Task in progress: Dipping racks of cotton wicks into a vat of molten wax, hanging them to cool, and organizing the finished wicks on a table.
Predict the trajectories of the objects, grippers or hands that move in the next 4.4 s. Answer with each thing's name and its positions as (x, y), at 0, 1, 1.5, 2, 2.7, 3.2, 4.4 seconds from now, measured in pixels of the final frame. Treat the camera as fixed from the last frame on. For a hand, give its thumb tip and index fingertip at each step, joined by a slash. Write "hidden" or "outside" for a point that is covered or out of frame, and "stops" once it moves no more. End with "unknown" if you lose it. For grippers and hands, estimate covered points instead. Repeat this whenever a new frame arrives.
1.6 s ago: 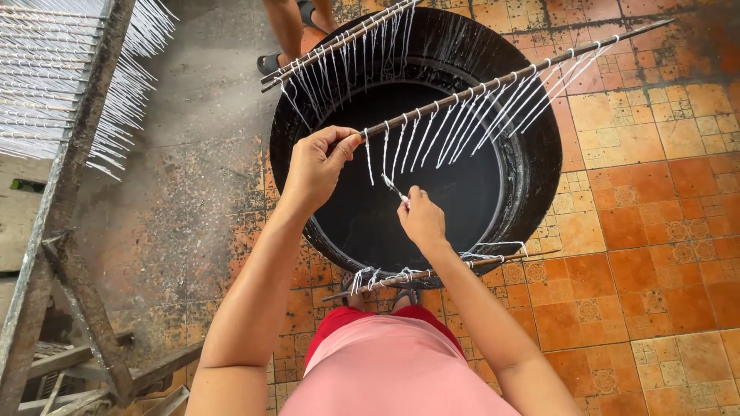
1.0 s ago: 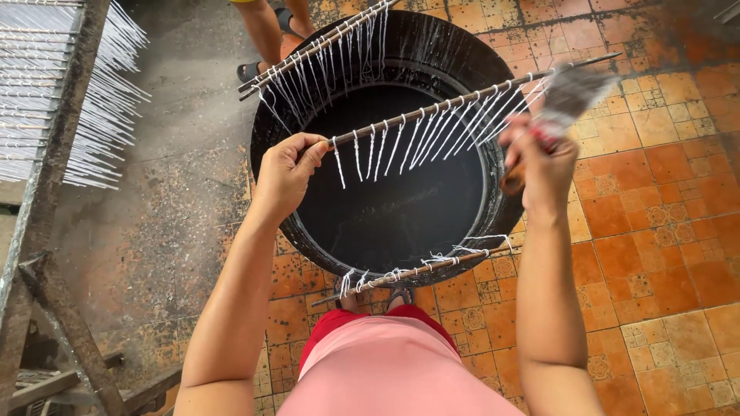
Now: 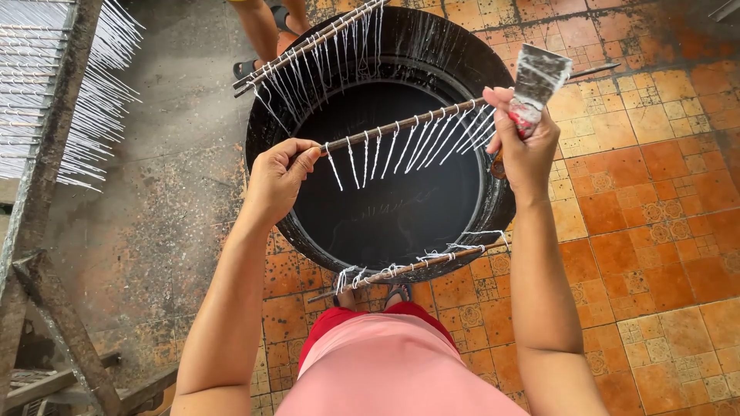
long dark stick with evenly spaced white wicks: (460, 107) (459, 114) (463, 110) (478, 91) (465, 58) (440, 25) outside
metal scraper with red and wooden handle: (524, 113) (502, 125) (511, 123) (497, 156) (457, 155) (433, 167) (109, 138)
left hand: (316, 148)/(322, 151) (321, 153)/(327, 155) (323, 153)/(329, 157) (325, 150)/(331, 153) (308, 137)/(316, 138) (286, 124)/(295, 131) outside
right hand: (498, 109)/(495, 94) (479, 126)/(472, 112) (488, 120)/(483, 105) (489, 161)/(483, 159) (452, 162)/(454, 159) (435, 175)/(439, 177) (65, 114)/(77, 110)

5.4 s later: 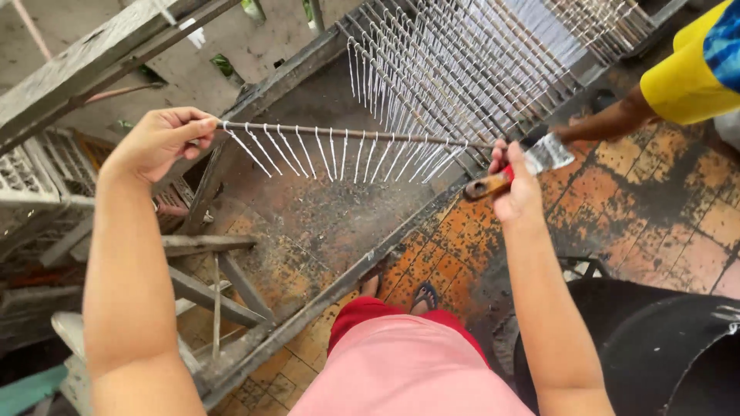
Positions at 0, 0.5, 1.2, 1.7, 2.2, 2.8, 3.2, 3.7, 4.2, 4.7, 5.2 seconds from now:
long dark stick with evenly spaced white wicks: (356, 134) (379, 127) (394, 107) (394, 107) (394, 106) (394, 106) hidden hidden hidden hidden hidden
metal scraper with red and wooden handle: (518, 169) (477, 211) (474, 200) (476, 199) (500, 275) outside outside outside outside outside outside
left hand: (214, 129)/(215, 134) (296, 54)/(300, 55) (316, 29)/(328, 26) (318, 29)/(328, 23) (314, 87)/(308, 75) (625, 415)/(635, 415) outside outside outside outside outside
right hand: (511, 146)/(505, 146) (474, 193)/(470, 197) (467, 182)/(466, 188) (467, 181)/(469, 185) (495, 256)/(492, 257) outside outside outside outside outside outside

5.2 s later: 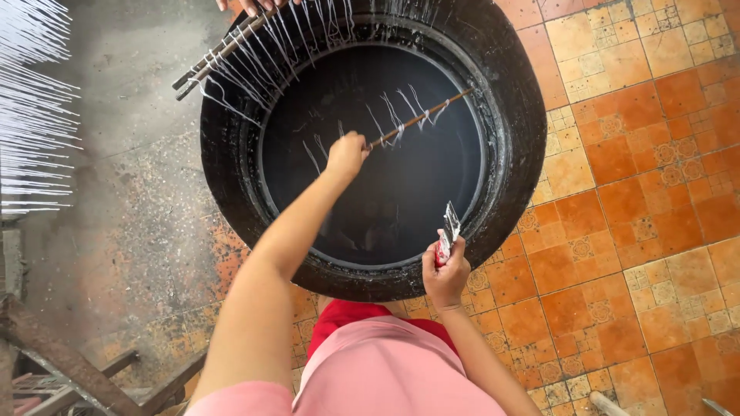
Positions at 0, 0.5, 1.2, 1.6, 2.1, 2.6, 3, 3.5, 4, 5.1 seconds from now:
brown stick with tangled white wicks: (384, 139) (392, 125) (381, 128) (376, 116) (376, 118) (375, 116) (373, 113) (378, 116) (352, 141) (358, 179)
metal scraper with red and wooden handle: (446, 240) (448, 242) (446, 244) (446, 244) (443, 244) (443, 244) (443, 244) (493, 178) (417, 126) (423, 169)
left hand: (366, 153)/(361, 149) (368, 145)/(363, 139) (364, 144)/(359, 140) (358, 131)/(354, 129) (360, 132)/(356, 133) (356, 129)/(356, 131) (355, 126)/(354, 128) (350, 134)/(345, 129) (324, 152)/(316, 147) (331, 185)/(329, 177)
right hand: (434, 249)/(439, 236) (436, 248)/(440, 235) (437, 247)/(440, 236) (436, 246)/(439, 235) (433, 245)/(438, 233) (433, 242)/(440, 231) (432, 242)/(438, 231) (470, 173)/(468, 167) (398, 147)/(407, 128) (408, 189)/(416, 167)

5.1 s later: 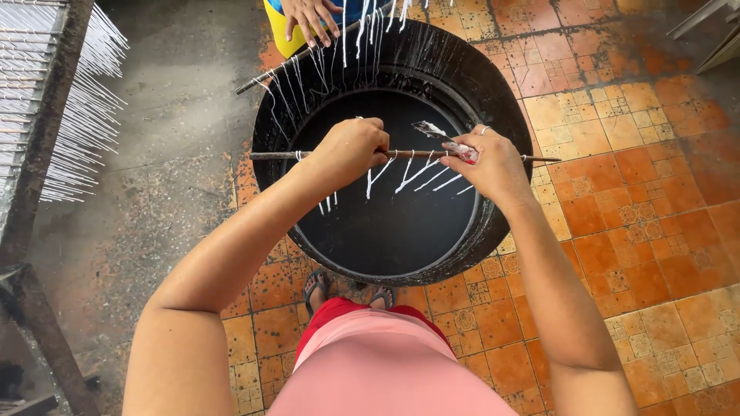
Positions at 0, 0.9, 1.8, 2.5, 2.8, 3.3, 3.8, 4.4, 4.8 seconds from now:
brown stick with tangled white wicks: (405, 154) (414, 163) (416, 157) (419, 159) (422, 161) stops
metal scraper with red and wooden handle: (457, 147) (466, 156) (476, 152) (480, 155) stops
left hand: (381, 160)/(380, 153) (390, 163)/(389, 159) (354, 151)/(354, 142) (339, 152)/(343, 146) (337, 153)/(342, 147) (352, 156)/(357, 147) (361, 155)/(360, 145) (359, 156)/(360, 149) (376, 152)/(371, 151)
right hand: (444, 162)/(451, 147) (460, 172)/(465, 159) (470, 172)/(476, 156) (473, 172)/(482, 155) (475, 176)/(484, 159) stops

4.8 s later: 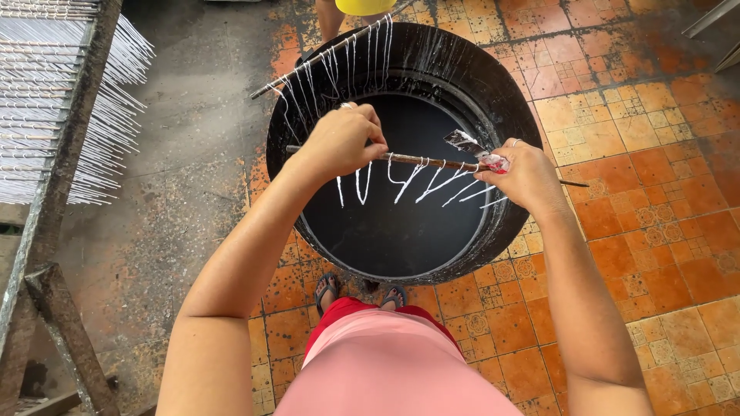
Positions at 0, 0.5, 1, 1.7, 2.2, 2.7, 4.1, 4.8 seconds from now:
metal scraper with red and wooden handle: (488, 158) (487, 158) (485, 159) (489, 157) (487, 158) (485, 157) (445, 149) (451, 146)
left hand: (385, 151)/(380, 151) (385, 156)/(384, 153) (375, 164)/(377, 162) (330, 157)/(334, 152) (348, 159)/(351, 154) (366, 164)/(366, 157) (325, 154)/(331, 152) (327, 156)/(332, 155)
right hand: (481, 177)/(490, 160) (480, 179)/(490, 160) (478, 181)/(486, 163) (483, 179)/(492, 161) (482, 178)/(490, 162) (479, 179)/(488, 160) (439, 170)/(444, 149) (447, 159)/(455, 148)

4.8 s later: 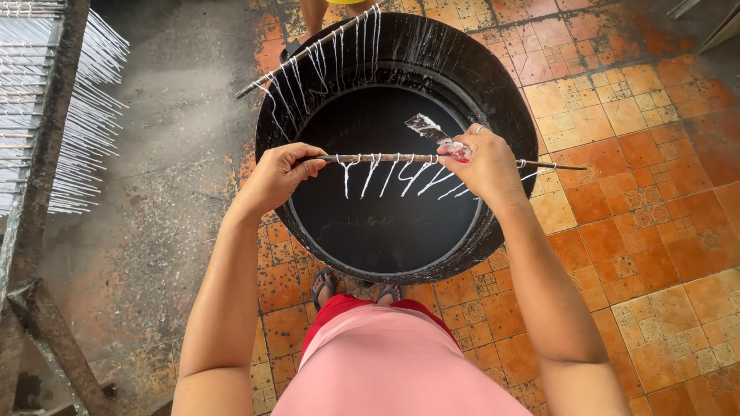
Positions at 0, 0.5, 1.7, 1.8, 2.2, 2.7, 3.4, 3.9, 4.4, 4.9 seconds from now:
brown stick with tangled white wicks: (439, 159) (444, 159) (452, 147) (450, 147) (444, 147) (445, 143) (437, 140) (439, 132) (440, 133) (446, 111)
metal scraper with red and wooden handle: (449, 144) (451, 146) (567, 143) (561, 147) (546, 145) (546, 140) (558, 139) (529, 178) (490, 173) (459, 198)
left hand: (322, 160)/(327, 158) (329, 158)/(334, 156) (311, 156)/(314, 152) (310, 157)/(313, 153) (303, 155)/(307, 151) (305, 153)/(308, 148) (295, 155)/(299, 153) (294, 150)/(299, 150) (292, 151)/(297, 151) (282, 143)/(290, 142)
right hand: (444, 157)/(452, 145) (444, 157)/(455, 145) (534, 148)/(543, 142) (530, 151)/(538, 144) (524, 152)/(532, 145) (516, 139)/(541, 137) (534, 129)/(552, 130) (520, 182)/(528, 177) (485, 182)/(493, 181) (454, 212)/(465, 204)

